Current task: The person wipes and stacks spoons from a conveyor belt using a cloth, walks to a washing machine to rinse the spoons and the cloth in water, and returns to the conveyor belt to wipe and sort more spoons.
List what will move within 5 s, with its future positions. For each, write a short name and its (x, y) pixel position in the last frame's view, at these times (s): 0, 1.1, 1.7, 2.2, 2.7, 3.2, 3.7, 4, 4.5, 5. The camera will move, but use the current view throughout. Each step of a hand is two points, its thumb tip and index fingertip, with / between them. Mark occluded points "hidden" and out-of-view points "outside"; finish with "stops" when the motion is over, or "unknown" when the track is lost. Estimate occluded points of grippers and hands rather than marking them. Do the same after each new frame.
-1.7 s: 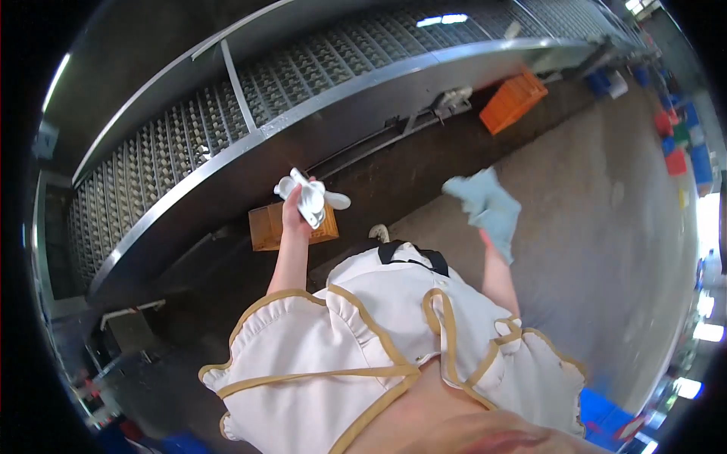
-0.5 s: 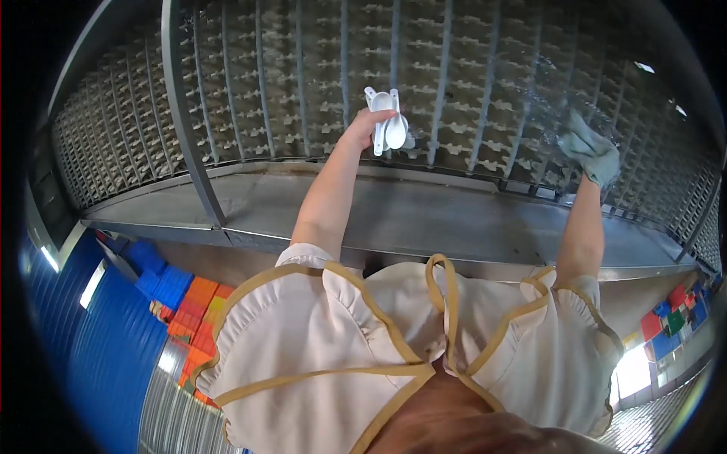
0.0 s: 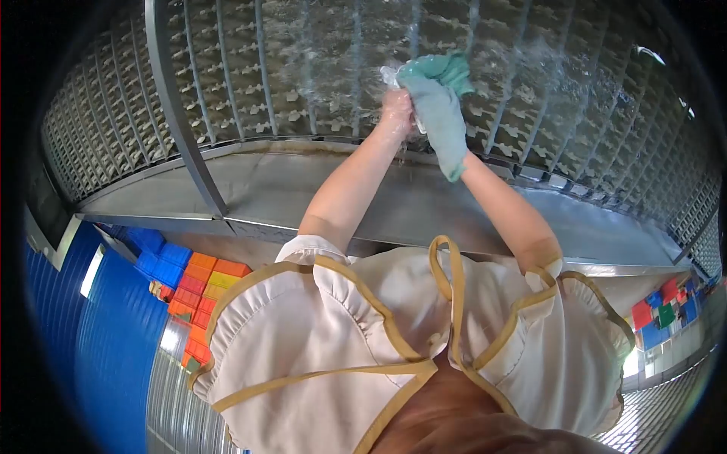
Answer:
bunch of white spoons: (394, 79) (422, 94) (440, 99) (427, 80) (430, 69) (417, 62) (432, 67) (450, 76) (439, 81) (449, 82)
light green cloth: (437, 102) (521, 89) (481, 83) (485, 91) (488, 94) (523, 84) (530, 101) (516, 76) stops
left hand: (418, 86)/(418, 83) (432, 92)/(435, 86) (449, 105)/(448, 96) (425, 70)/(436, 63) (439, 67)/(447, 50) (429, 61)/(422, 52) (443, 69)/(435, 58) (461, 78)/(455, 68) (450, 78)/(451, 73) (458, 83)/(459, 71)
right hand: (421, 96)/(415, 82) (518, 70)/(522, 65) (462, 62)/(469, 60) (463, 86)/(459, 74) (461, 84)/(459, 78) (531, 79)/(538, 68) (554, 112)/(557, 104) (479, 79)/(498, 66) (461, 71)/(448, 78) (459, 80)/(452, 73)

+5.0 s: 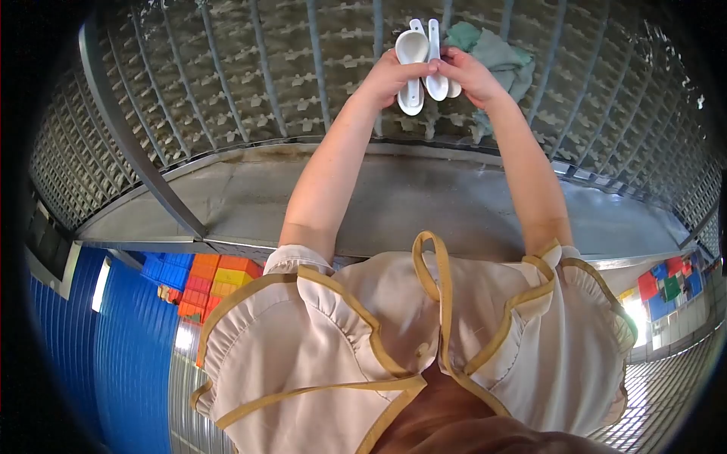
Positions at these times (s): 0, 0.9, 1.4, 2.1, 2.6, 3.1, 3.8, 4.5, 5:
bunch of white spoons: (423, 66) (398, 63) (412, 63) (409, 63) (401, 90) (401, 63) (407, 64) (287, 54) (410, 37)
small bunch of white spoons: hidden (446, 45) (455, 43) (493, 57) (447, 63) (608, 58) (615, 47) (632, 105) (501, 56)
left hand: (432, 67)/(434, 51) (409, 47)/(408, 52) (431, 66)/(427, 60) (422, 61)/(425, 55) (430, 67)/(428, 76) (412, 50)/(410, 48) (398, 43)/(409, 39) (277, 35)/(276, 33) (406, 39)/(408, 27)
right hand: (435, 63)/(427, 54) (438, 56)/(443, 44) (439, 45)/(447, 34) (485, 48)/(475, 40) (444, 48)/(442, 39) (606, 47)/(613, 50) (619, 32)/(623, 36) (637, 95)/(645, 103) (499, 43)/(500, 20)

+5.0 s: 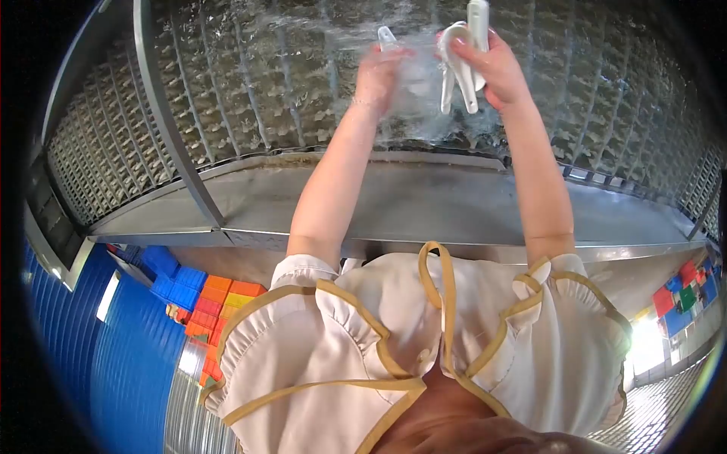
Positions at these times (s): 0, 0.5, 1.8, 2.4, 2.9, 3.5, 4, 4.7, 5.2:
bunch of white spoons: (400, 54) (399, 93) (396, 110) (486, 133) (525, 128) (452, 217) (294, 378) (336, 375) (271, 369)
small bunch of white spoons: (463, 57) (471, 101) hidden hidden hidden hidden hidden hidden hidden
light green cloth: (437, 96) (437, 96) (449, 130) (555, 162) (555, 167) (503, 182) (307, 379) (245, 329) (225, 309)
left hand: (396, 56)/(398, 47) (356, 59)/(398, 58) (394, 93)/(408, 84) (482, 99)/(494, 86) (550, 122)/(540, 97) (470, 221)/(462, 190) (283, 382)/(281, 377) (333, 378)/(331, 373) (270, 372)/(267, 367)
right hand: (459, 46)/(461, 30) (463, 82)/(461, 63) (472, 145)/(475, 132) (608, 166)/(590, 135) (602, 159)/(552, 114) (508, 106)/(474, 108) (291, 381)/(281, 365) (287, 230)/(291, 225) (214, 308)/(218, 305)

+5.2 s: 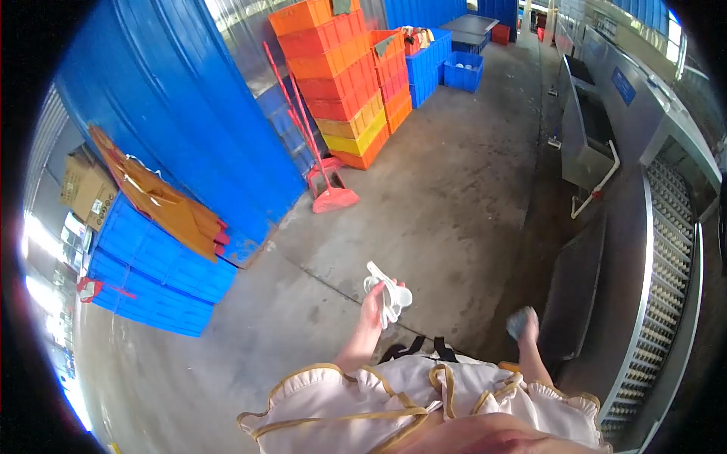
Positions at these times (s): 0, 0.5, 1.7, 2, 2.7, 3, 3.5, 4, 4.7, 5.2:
bunch of white spoons: (387, 294) (356, 173) (355, 75) (360, 63) (374, 54) (393, 47) (421, 36) (480, 27) (494, 33) (494, 37)
light green cloth: (519, 323) (379, 165) (369, 73) (371, 62) (387, 55) (405, 48) (431, 40) (485, 33) (501, 40) (502, 47)
dark gray-green rag: (384, 44) (384, 44) (384, 44) (383, 42) (391, 28) (444, 30) (478, 57) (481, 99) (536, 81) (570, 115)
left hand: (381, 283)/(391, 281) (346, 166)/(356, 165) (351, 73)/(353, 75) (357, 60)/(360, 64) (372, 52)/(375, 54) (388, 45)/(392, 45) (419, 32)/(423, 34) (481, 25)/(485, 27) (497, 30)/(500, 33) (496, 34)/(499, 38)
right hand: (531, 308)/(526, 310) (394, 164)/(392, 156) (382, 49)/(384, 52) (376, 46)/(378, 48) (404, 24)/(403, 25) (447, 21)/(445, 20) (485, 57)/(484, 58) (485, 104)/(483, 106) (540, 81)/(540, 85) (576, 115)/(577, 120)

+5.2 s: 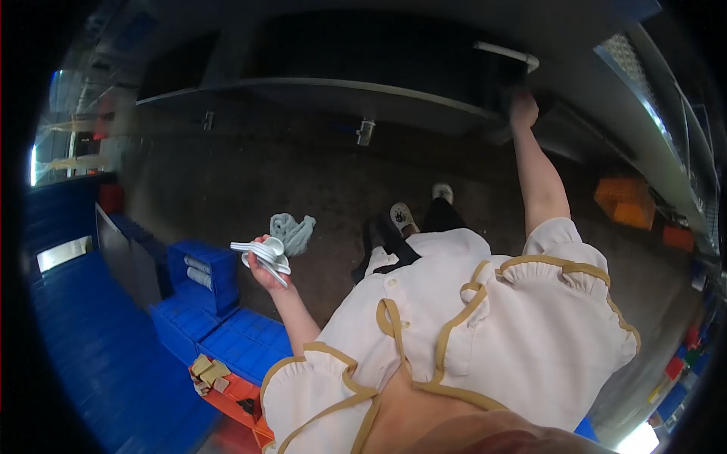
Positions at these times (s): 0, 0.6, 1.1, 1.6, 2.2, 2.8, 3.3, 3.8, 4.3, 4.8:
bunch of white spoons: (265, 258) (273, 199) (226, 237) (186, 327) (154, 328) (98, 269) (117, 265) (121, 266) (118, 264) (107, 256)
light green cloth: (292, 232) (305, 170) (243, 208) (183, 307) (149, 309) (96, 255) (117, 251) (121, 252) (118, 252) (106, 244)
dark gray-green rag: (511, 102) hidden hidden (276, 97) (135, 164) (150, 166) (160, 167) (148, 145) (126, 165) (109, 182)
left hand: (250, 252)/(255, 241) (255, 199)/(263, 189) (213, 238)/(217, 228) (181, 329)/(178, 322) (153, 334)/(149, 327) (95, 272)/(95, 267) (114, 267)/(114, 261) (119, 269)/(118, 264) (116, 268)/(117, 263) (105, 258)/(106, 254)
right hand: (517, 92)/(520, 94) (496, 111)/(499, 112) (521, 106)/(527, 107) (292, 81)/(303, 75) (131, 139)/(135, 136) (182, 120)/(185, 121) (166, 154)/(168, 156) (159, 138)/(162, 140) (174, 171)/(177, 172) (116, 173)/(118, 172)

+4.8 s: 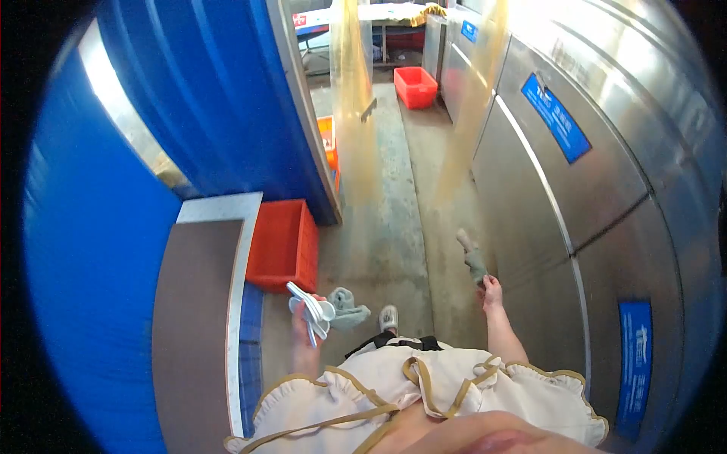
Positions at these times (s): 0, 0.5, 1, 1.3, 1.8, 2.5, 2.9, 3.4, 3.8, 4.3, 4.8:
bunch of white spoons: (311, 311) (424, 77) (377, 38) (338, 50) (309, 42) (276, 41) (268, 36) (248, 50) (233, 42) (227, 48) (225, 48)
light green cloth: (346, 309) (446, 85) (394, 37) (351, 48) (319, 41) (283, 41) (274, 35) (252, 50) (238, 42) (230, 49) (230, 48)
dark gray-green rag: (473, 259) (430, 149) (429, 84) (461, 80) (390, 45) (320, 27) (311, 22) (278, 25) (263, 25) (256, 37) (256, 39)
left hand: (303, 302)/(313, 298) (419, 68)/(428, 71) (373, 33)/(379, 34) (333, 45)/(337, 47) (305, 40)/(307, 41) (271, 41)/(274, 41) (263, 35)/(265, 35) (244, 50)/(245, 50) (230, 41)/(231, 42) (224, 48)/(225, 49) (223, 48)/(224, 48)
right hand: (486, 278)/(484, 278) (447, 131)/(445, 132) (449, 80)/(449, 82) (465, 76)/(465, 78) (398, 41)/(398, 43) (327, 19)/(326, 19) (314, 19)/(313, 19) (282, 19)/(281, 19) (264, 20)/(264, 21) (254, 32)/(254, 33) (253, 38)/(253, 38)

